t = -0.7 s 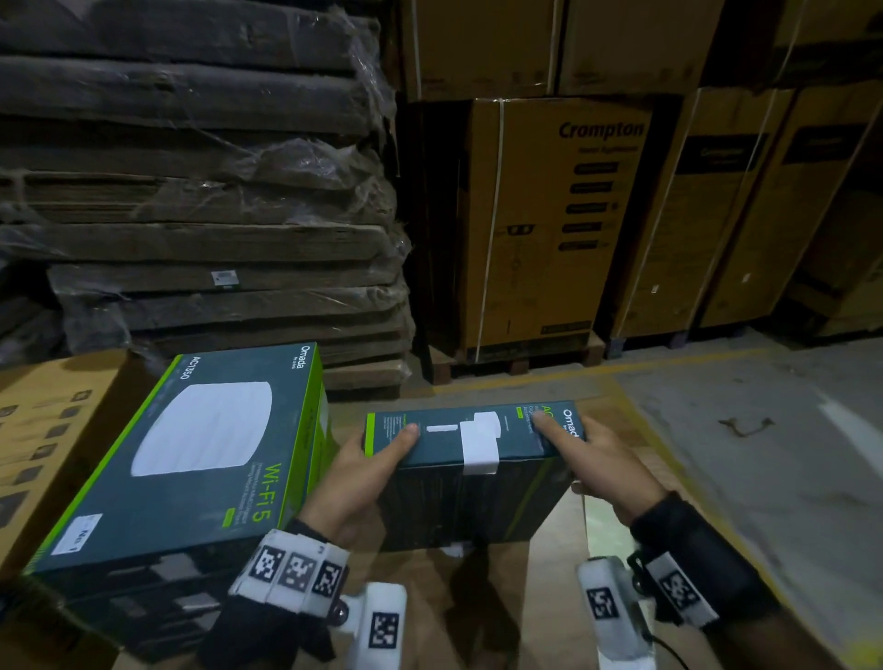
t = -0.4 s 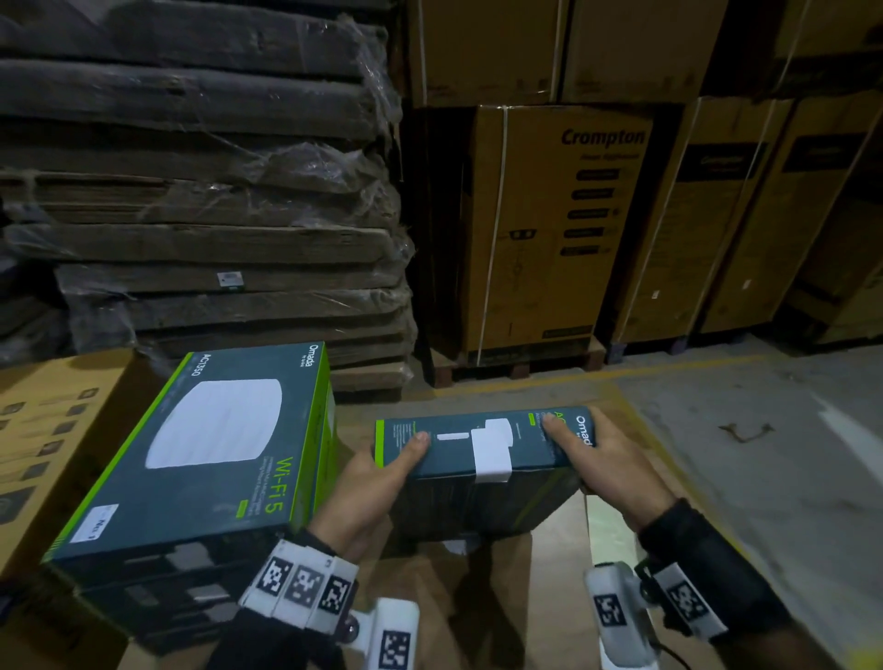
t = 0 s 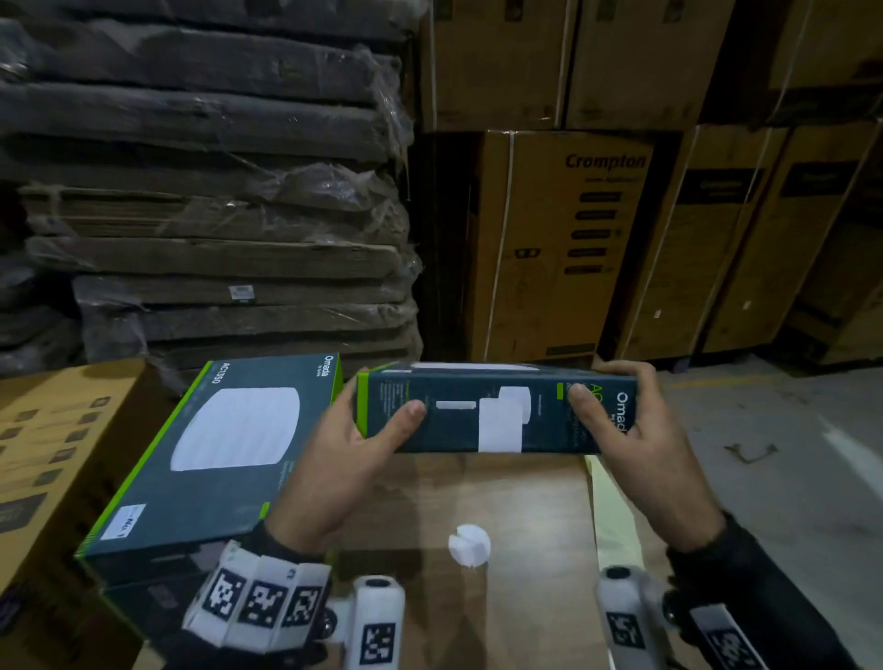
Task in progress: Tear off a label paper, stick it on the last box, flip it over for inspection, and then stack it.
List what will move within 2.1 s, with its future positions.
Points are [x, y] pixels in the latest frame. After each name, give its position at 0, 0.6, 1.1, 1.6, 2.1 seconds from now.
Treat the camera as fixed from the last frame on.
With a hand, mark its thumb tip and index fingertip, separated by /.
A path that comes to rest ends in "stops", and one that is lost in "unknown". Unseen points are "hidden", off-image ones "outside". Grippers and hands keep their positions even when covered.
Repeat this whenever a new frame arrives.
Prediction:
teal Omada Wi-Fi box: [494, 409] [261, 382] [194, 412] [202, 429] [204, 432]
left hand: [426, 399]/[409, 376] [165, 439]/[163, 376] [110, 499]/[93, 424] [76, 476]/[88, 445] [84, 487]/[98, 452]
right hand: [581, 396]/[594, 370] [334, 420]/[381, 355] [264, 465]/[296, 408] [275, 485]/[310, 425] [311, 462]/[313, 427]

